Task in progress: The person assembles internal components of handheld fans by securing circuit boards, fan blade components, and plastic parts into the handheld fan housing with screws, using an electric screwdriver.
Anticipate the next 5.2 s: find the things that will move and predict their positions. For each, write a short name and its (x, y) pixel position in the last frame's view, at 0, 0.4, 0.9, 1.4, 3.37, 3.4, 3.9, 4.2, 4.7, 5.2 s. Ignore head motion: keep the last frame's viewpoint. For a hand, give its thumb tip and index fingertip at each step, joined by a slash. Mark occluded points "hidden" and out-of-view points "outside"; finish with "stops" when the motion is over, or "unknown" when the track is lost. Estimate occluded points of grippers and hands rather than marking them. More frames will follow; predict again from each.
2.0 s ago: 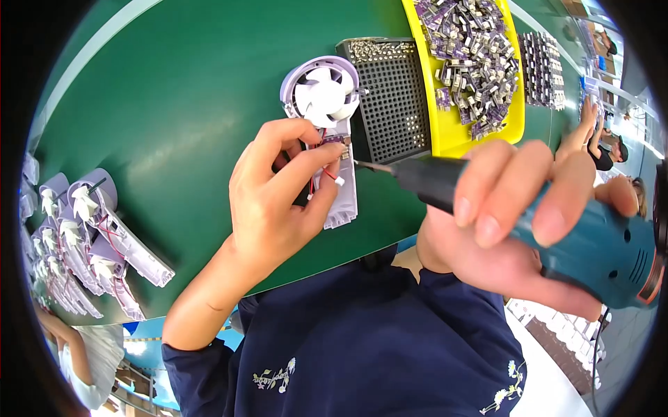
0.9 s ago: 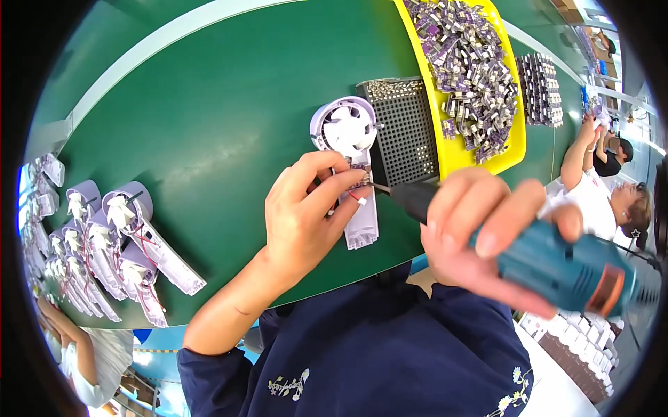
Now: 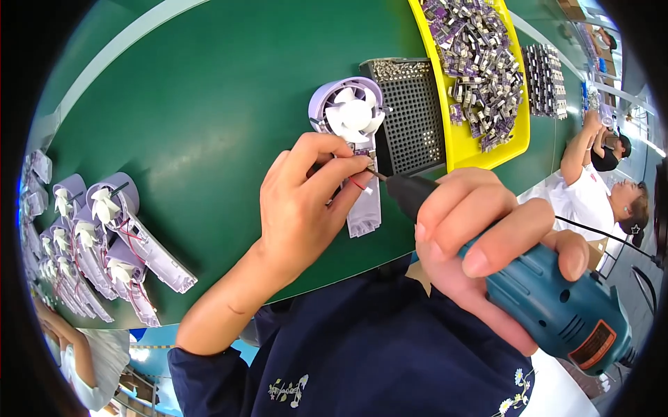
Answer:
teal electric screwdriver: (522, 276) (521, 294) (505, 296) (516, 237) hidden hidden (497, 178) (481, 170) (488, 175) (505, 45)
lilac handheld fan housing: (355, 152) (360, 155) (350, 151) (349, 173) hidden hidden hidden hidden hidden hidden
lilac handheld fan housing: (136, 229) (136, 229) (136, 229) (136, 229) (136, 229) (136, 229) (136, 229) (136, 229) (136, 229) (279, 135)
left hand: (355, 176)/(359, 162) (359, 179)/(360, 165) (361, 174)/(364, 158) (343, 187)/(355, 176) unknown
right hand: (509, 371)/(593, 268) (498, 377)/(593, 282) (476, 365)/(536, 284) (526, 277)/(526, 200) (518, 192)/(503, 180) (524, 194)/(506, 179) (512, 184)/(492, 150) (509, 169)/(494, 135) (507, 169)/(495, 141) (499, 68)/(516, 28)

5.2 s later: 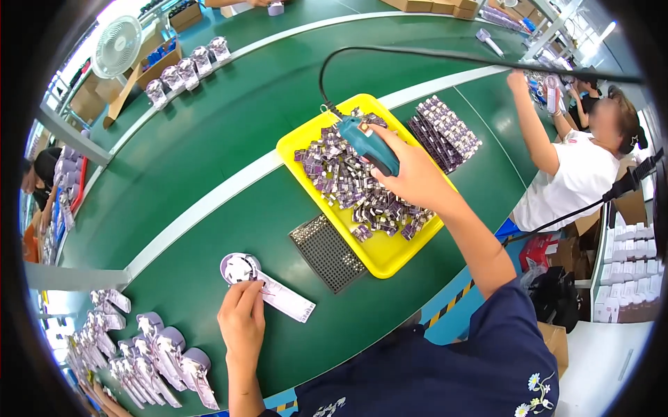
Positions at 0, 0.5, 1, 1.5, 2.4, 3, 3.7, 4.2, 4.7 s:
teal electric screwdriver: (374, 149) (328, 155) (331, 220) (258, 252) (291, 256) (272, 261) (274, 265) (271, 276) (453, 278)
lilac handheld fan housing: (264, 286) (286, 292) (297, 285) (287, 289) (272, 284) (271, 293) (272, 298) (280, 293) (282, 283)
small purple circuit board: hidden hidden (313, 263) (265, 290) (285, 287) (273, 287) (273, 288) (279, 287) (285, 286)
left hand: (257, 296)/(258, 285) (276, 301)/(278, 292) (281, 290)/(283, 285) (284, 288)/(283, 287) (265, 281)/(263, 276) (264, 282)/(262, 277) (263, 283)/(262, 278) (279, 295)/(267, 280) (287, 295)/(277, 284)
right hand: (380, 171)/(374, 127) (346, 174)/(327, 135) (322, 257)/(314, 203) (273, 278)/(255, 236) (296, 284)/(280, 244) (284, 286)/(261, 249) (282, 288)/(266, 250) (282, 301)/(264, 248) (469, 334)/(477, 223)

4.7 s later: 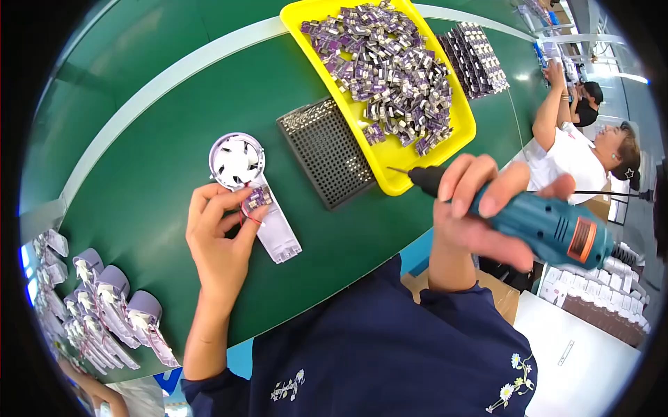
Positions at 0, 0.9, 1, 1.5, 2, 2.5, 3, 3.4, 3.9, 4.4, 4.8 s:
teal electric screwdriver: (522, 214) (482, 174) (479, 171) (477, 172) (480, 167) (497, 198) (402, 255) (400, 255) (383, 260) (522, 209) (468, 183)
lilac handheld fan housing: (254, 194) (286, 170) (288, 167) (282, 172) (273, 179) (272, 187) (279, 185) (279, 185) (274, 186) (279, 197) (283, 201)
small purple circuit board: (258, 197) (278, 196) (280, 194) (280, 195) (283, 193) (286, 190) (291, 187) (290, 188) (290, 187) (286, 182) hidden
left hand: (259, 210)/(247, 194) (279, 209)/(266, 190) (280, 208)/(267, 189) (280, 208)/(267, 189) (284, 206)/(272, 185) (287, 201)/(275, 182) (291, 198)/(279, 181) (293, 199)/(278, 184) (293, 199)/(280, 182) (281, 193)/(276, 178) (246, 191)/(247, 173)
right hand: (524, 282)/(564, 161) (530, 253)/(517, 125) (533, 249)/(508, 116) (513, 251)/(496, 124) (504, 244)/(505, 122) (541, 281)/(559, 164) (445, 352)/(455, 233) (442, 349)/(438, 219) (417, 345)/(373, 228) (545, 243)/(530, 181) (488, 186)/(463, 163)

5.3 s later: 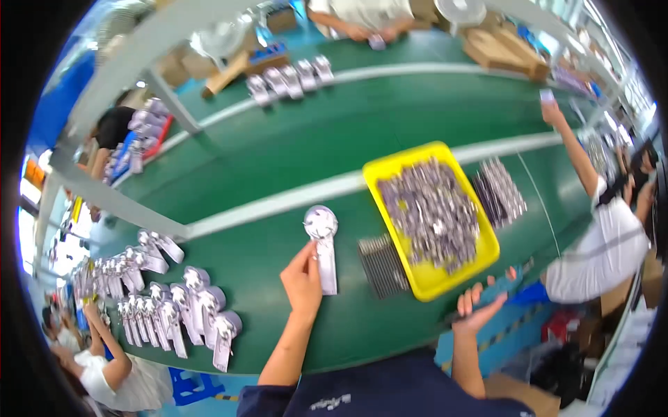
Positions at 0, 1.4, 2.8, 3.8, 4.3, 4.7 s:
teal electric screwdriver: (491, 295) (490, 287) (449, 205) (419, 245) (343, 290) (342, 290)
lilac handheld fan housing: (324, 246) (346, 87) hidden hidden hidden hidden
lilac handheld fan housing: (224, 338) hidden (307, 291) (324, 291) (323, 298) (324, 298)
small purple circuit board: hidden hidden hidden (390, 263) (368, 274) (351, 282)
left hand: (315, 250)/(314, 240) (324, 208)/(322, 197) (299, 285)/(298, 282) (315, 289)/(316, 286) stops
right hand: (506, 293)/(490, 277) (508, 284)/(492, 269) (436, 227)/(441, 208) (394, 271)/(398, 255) (349, 304)/(345, 284) (339, 306)/(343, 285)

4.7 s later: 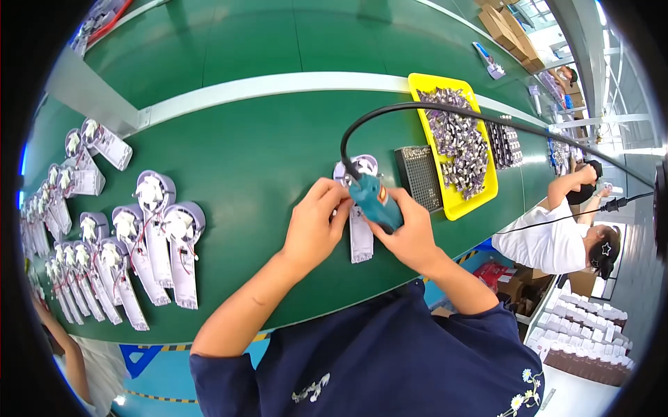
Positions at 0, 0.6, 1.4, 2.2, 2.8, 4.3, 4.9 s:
teal electric screwdriver: (376, 202) (378, 187) (366, 187) (389, 180) (517, 159) (505, 192) (502, 190)
lilac handheld fan housing: (359, 211) (356, 209) (356, 208) (339, 204) (367, 188) (380, 181) (380, 182)
small purple circuit board: (388, 193) (356, 205) hidden hidden (366, 190) (382, 184) (383, 184)
left hand: (347, 203)/(349, 196) (348, 199)/(350, 193) (344, 201)/(349, 194) (337, 214)/(335, 202) (366, 200)/(363, 184) (383, 209)/(389, 197) (384, 215)/(389, 206)
right hand: (368, 222)/(381, 195) (364, 213)/(369, 191) (360, 211)/(366, 190) (395, 217)/(385, 199) (529, 191)/(503, 138) (535, 228)/(512, 172) (535, 224)/(508, 170)

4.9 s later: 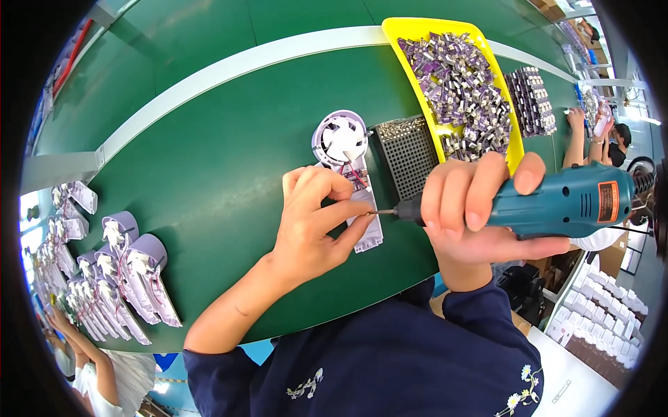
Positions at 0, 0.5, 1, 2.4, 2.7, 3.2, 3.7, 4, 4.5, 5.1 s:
teal electric screwdriver: (527, 204) (536, 251) (487, 248) (531, 216) (543, 216) (504, 209) (496, 208) (493, 206) (493, 210) (516, 213)
lilac handheld fan housing: (352, 177) (351, 179) (351, 179) (351, 176) (347, 172) (333, 169) (326, 170) (327, 166) (302, 15) outside
small purple circuit board: (356, 179) (357, 181) (355, 183) (353, 178) (349, 175) (333, 170) (327, 172) (328, 168) hidden hidden
left hand: (362, 220)/(363, 211) (357, 210)/(363, 181) (351, 196)/(349, 184) (346, 189)/(342, 171) (347, 191)/(343, 167) (329, 175)/(323, 155) (324, 173)/(318, 158) (322, 170)/(316, 155) (295, 13)/(291, 5) outside
right hand: (570, 258)/(540, 178) (551, 320)/(553, 239) (503, 323)/(497, 222) (548, 270)/(540, 188) (563, 254)/(551, 193) (529, 217)/(510, 193) (512, 216)/(494, 195) (509, 213)/(490, 194) (508, 217)/(490, 199) (518, 236)/(499, 205)

